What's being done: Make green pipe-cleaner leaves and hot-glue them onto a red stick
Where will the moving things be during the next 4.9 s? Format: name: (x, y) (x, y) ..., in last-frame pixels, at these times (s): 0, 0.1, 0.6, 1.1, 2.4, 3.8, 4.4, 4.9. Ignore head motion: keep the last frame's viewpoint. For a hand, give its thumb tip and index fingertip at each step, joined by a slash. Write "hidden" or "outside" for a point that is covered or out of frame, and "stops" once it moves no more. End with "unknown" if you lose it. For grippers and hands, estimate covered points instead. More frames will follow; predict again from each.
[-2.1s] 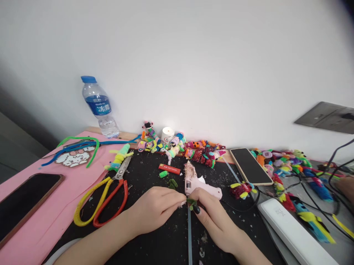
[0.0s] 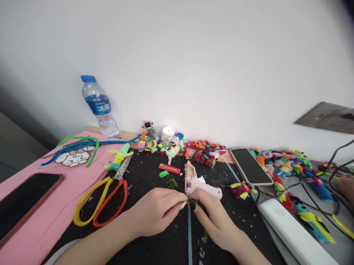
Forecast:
dark green pipe-cleaner leaf: (191, 201) (191, 202) (192, 204) (191, 202) (189, 203) (171, 190) (171, 201) (171, 201)
left hand: (181, 205)/(189, 202) (182, 207)/(188, 204) (187, 203)/(190, 212) (187, 203)/(188, 211) (186, 203)/(187, 210) (169, 189)/(171, 194) (139, 150)/(137, 140) (116, 114)/(109, 129)
right hand: (195, 205)/(192, 210) (194, 205)/(192, 212) (194, 206)/(190, 211) (194, 203)/(193, 212) (193, 203)/(192, 214) (205, 194)/(201, 199) (209, 191)/(202, 189) (215, 187)/(213, 205)

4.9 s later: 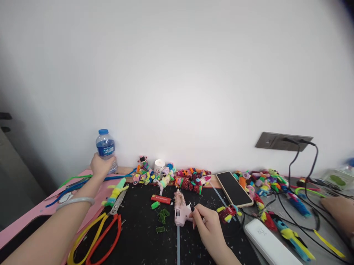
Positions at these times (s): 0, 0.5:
clear water bottle with blue label: (107, 152) (152, 187)
blue bottle cap: (103, 132) (175, 168)
left hand: (119, 155)/(112, 166) (142, 199)/(147, 173)
right hand: (194, 208)/(195, 226) (175, 172)/(178, 172)

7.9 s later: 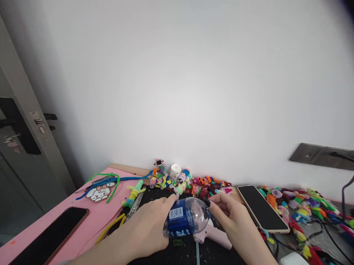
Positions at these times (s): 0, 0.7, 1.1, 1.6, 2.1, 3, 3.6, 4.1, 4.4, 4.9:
clear water bottle with blue label: (185, 218) (124, 149) (127, 151) stops
blue bottle cap: (210, 208) (122, 129) (125, 133) stops
pink hot glue gun: (207, 233) (207, 233) (207, 233) (207, 233) (198, 210) (199, 205) (198, 205) (202, 203) (199, 199) (200, 198)
left hand: (161, 233)/(176, 212) (133, 149)/(124, 148) (136, 155)/(122, 152) (148, 185)/(148, 175) (172, 215)/(182, 214) (176, 224)/(185, 222) (177, 220)/(180, 225) (177, 214)/(179, 214) (174, 211)/(177, 211) (171, 211)/(174, 210)
right hand: (208, 201)/(208, 207) (226, 215)/(222, 212) (229, 232)/(217, 211) (224, 246)/(210, 219) (216, 241)/(206, 218) (219, 241)/(210, 220) (218, 244)/(208, 221) (217, 239)/(212, 230) (215, 239)/(209, 231) (214, 236)/(210, 234)

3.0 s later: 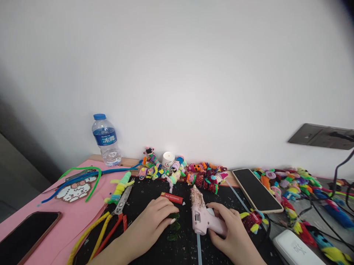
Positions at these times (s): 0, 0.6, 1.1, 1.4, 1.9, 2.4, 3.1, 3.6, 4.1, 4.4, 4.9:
pink hot glue gun: (202, 216) (200, 217) (215, 218) (215, 220) (215, 219) (214, 228) stops
bright green pipe-cleaner piece: hidden hidden (169, 207) (167, 204) (164, 204) (175, 213) (176, 214) (177, 215) (175, 213) stops
left hand: (170, 218)/(180, 215) (171, 213)/(175, 218) (171, 207)/(174, 207) (168, 204)/(171, 203) (165, 204)/(168, 202) (176, 214)/(177, 205) (177, 222)/(177, 210) (177, 225)/(178, 212) (175, 221)/(177, 210) stops
right hand: (216, 229)/(207, 208) (215, 232)/(205, 210) (215, 229)/(210, 220) (214, 230)/(207, 222) (213, 227)/(208, 225) (208, 240)/(206, 232) (205, 237)/(201, 227) (205, 236)/(202, 231) (205, 237)/(201, 232) (205, 238)/(203, 238) (205, 237)/(203, 237)

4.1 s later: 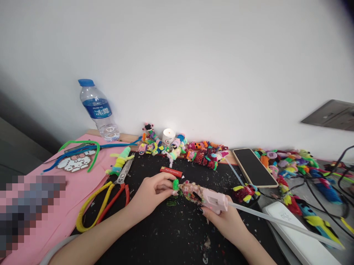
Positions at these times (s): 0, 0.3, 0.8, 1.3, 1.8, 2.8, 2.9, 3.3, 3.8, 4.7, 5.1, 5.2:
right hand: (202, 206)/(198, 201) (203, 206)/(200, 206) (203, 206)/(200, 205) (203, 204)/(200, 200) (203, 205)/(201, 206) (204, 205)/(202, 207) (204, 205)/(201, 206) (206, 204)/(205, 208) (203, 206)/(202, 209) (204, 205)/(203, 207) (204, 206)/(204, 210) (203, 206)/(203, 210)

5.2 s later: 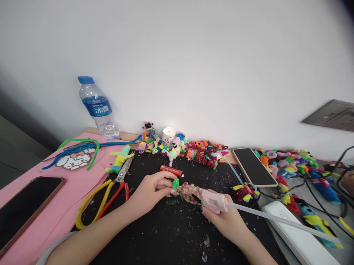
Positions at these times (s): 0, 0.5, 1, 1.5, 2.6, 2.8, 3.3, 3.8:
pink hot glue gun: (208, 198) (214, 188) (202, 186) (202, 182) stops
dark green pipe-cleaner leaf: (171, 202) (171, 202) (171, 202) (171, 202) (180, 195) stops
bright green pipe-cleaner piece: (175, 184) (169, 173) (165, 168) (169, 174) (177, 188) (178, 190) (179, 196) (178, 193)
left hand: (173, 190)/(177, 180) (169, 178)/(169, 169) (166, 173)/(165, 165) (169, 178)/(170, 170) (176, 193)/(180, 184) (176, 196)/(181, 187) (177, 201)/(184, 194) (177, 199)/(182, 191)
right hand: (203, 205)/(203, 209) (210, 195)/(207, 196) (214, 195)/(207, 179) (187, 194)/(184, 191) (192, 197)/(184, 196) (190, 199)/(181, 198) (191, 197)/(181, 195) (189, 198)/(184, 192)

